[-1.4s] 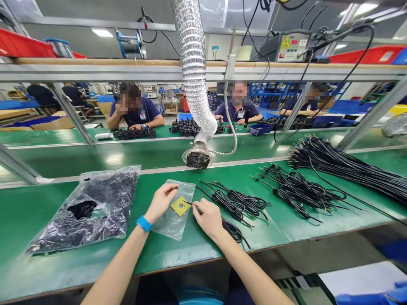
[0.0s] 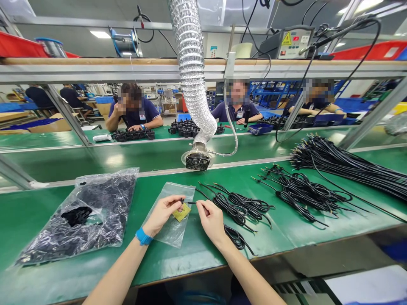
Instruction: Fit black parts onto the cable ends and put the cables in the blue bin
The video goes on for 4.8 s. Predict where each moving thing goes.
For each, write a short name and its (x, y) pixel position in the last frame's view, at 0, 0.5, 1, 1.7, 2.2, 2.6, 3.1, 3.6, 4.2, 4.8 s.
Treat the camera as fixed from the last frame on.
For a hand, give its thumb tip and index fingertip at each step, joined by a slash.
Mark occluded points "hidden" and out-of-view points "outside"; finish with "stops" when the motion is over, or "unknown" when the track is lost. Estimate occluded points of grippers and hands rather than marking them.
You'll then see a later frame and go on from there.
coiled black cable: (235, 237) (236, 237) (235, 238) (235, 236) (252, 230) (301, 197) hidden hidden hidden hidden
coiled black cable: hidden hidden hidden hidden hidden hidden (246, 206) (258, 200) (226, 214) (226, 214)
small black plastic part: (182, 201) (188, 208) (189, 209) (190, 211) (237, 183) hidden hidden hidden hidden hidden
small black plastic part: hidden hidden hidden hidden hidden hidden hidden hidden (93, 210) (164, 188)
left hand: (183, 203)/(185, 198) (188, 212)/(186, 209) (190, 211)/(191, 210) (190, 213)/(191, 213) (177, 204)/(176, 195) (178, 209)/(180, 207) unknown
right hand: (198, 204)/(194, 205) (193, 210)/(192, 212) (192, 209)/(191, 216) (192, 210)/(192, 219) (242, 185)/(237, 190) (272, 177)/(273, 176) (224, 190)/(227, 192) (247, 170)/(246, 173) (191, 206)/(189, 205) (191, 208)/(188, 208)

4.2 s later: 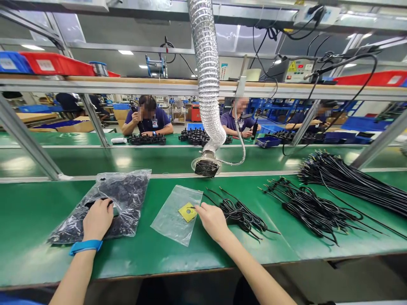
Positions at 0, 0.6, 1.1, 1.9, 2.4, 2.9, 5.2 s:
small black plastic part: (111, 203) (175, 189) (191, 199) (197, 211) (197, 208) (197, 209) hidden
left hand: (112, 202)/(111, 200) (178, 191)/(176, 185) (192, 199)/(193, 196) (196, 210)/(202, 208) (196, 208)/(197, 207) (197, 208)/(199, 200) unknown
right hand: (199, 208)/(196, 208) (199, 211)/(196, 210) (202, 207)/(199, 206) (200, 210)/(199, 216) (199, 211)/(198, 215) (202, 210)/(200, 217) (235, 184)/(231, 184)

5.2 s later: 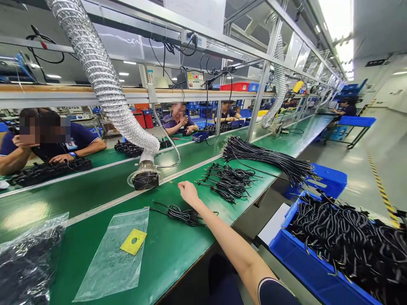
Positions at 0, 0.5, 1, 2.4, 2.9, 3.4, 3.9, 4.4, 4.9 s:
coiled black cable: (194, 212) (190, 233) (191, 233) (187, 234) (189, 233) (191, 231) (193, 229) (186, 227) (184, 228)
small black plastic part: hidden (58, 248) (83, 245) (126, 238) (129, 236) (132, 234) (135, 232) (128, 233) (134, 235)
right hand: (179, 186)/(177, 186) (147, 230)/(145, 229) (150, 237)/(152, 242) (146, 233)/(143, 234) (141, 237)/(142, 236) unknown

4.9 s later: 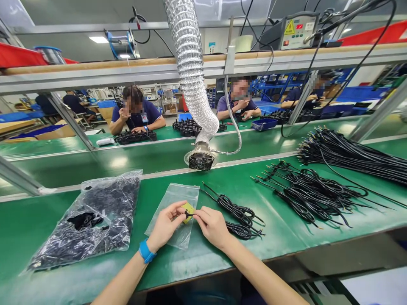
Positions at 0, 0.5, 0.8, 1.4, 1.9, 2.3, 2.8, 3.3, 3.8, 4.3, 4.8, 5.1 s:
coiled black cable: (240, 230) (238, 230) (245, 232) (310, 205) hidden hidden hidden hidden hidden hidden hidden hidden
coiled black cable: hidden hidden hidden hidden (236, 209) (248, 209) (237, 220) (240, 223) stops
small black plastic part: hidden hidden hidden hidden hidden hidden hidden hidden (181, 215) (186, 219) (192, 225) (194, 226)
left hand: (187, 214)/(186, 202) (189, 219)/(193, 208) (189, 218)/(189, 203) (144, 218)/(145, 213) unknown
right hand: (195, 215)/(194, 216) (194, 217)/(194, 224) (197, 215)/(198, 219) (273, 179)/(276, 179) (211, 187)/(211, 188) (230, 168)/(224, 163) (195, 217)/(195, 220) (198, 217)/(195, 217) (198, 219)/(196, 223) (197, 221)/(194, 220) (197, 223)/(196, 229) (196, 223)/(196, 230)

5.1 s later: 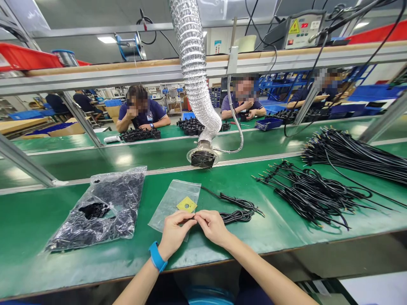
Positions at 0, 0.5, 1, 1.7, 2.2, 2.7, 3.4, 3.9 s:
coiled black cable: (244, 203) (244, 203) (244, 203) (244, 203) (247, 213) (231, 222) (228, 222) (237, 227)
small black plastic part: (193, 218) (192, 216) (215, 196) hidden hidden hidden hidden hidden
small black plastic part: hidden hidden hidden hidden hidden (92, 209) (167, 210) (180, 214)
left hand: (196, 219)/(196, 218) (192, 219)/(191, 210) (183, 225)/(182, 210) (111, 208)/(108, 205) (103, 206)/(104, 209) (98, 205)/(97, 202) (165, 213)/(165, 204) (180, 217)/(181, 208)
right hand: (196, 215)/(196, 222) (195, 217)/(195, 218) (220, 198)/(217, 201) (229, 182)/(231, 179) (221, 187)/(217, 183) (201, 210)/(197, 206) (197, 213)/(195, 215) (200, 219)/(197, 222)

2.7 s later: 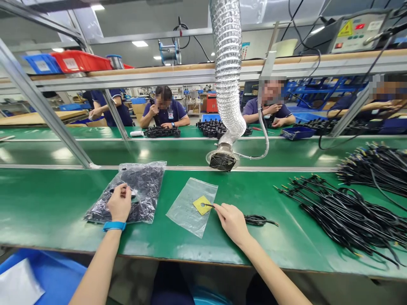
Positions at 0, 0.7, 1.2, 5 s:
coiled black cable: (254, 220) (251, 220) (255, 223) (291, 302)
small black plastic part: (123, 191) (186, 203) (198, 208) (269, 258)
left hand: (128, 187)/(127, 185) (185, 204)/(184, 197) (199, 210)/(199, 203) (259, 298)/(255, 244)
right hand: (218, 208)/(214, 205) (214, 210)/(212, 212) (218, 216)/(214, 218) (338, 300)/(295, 284)

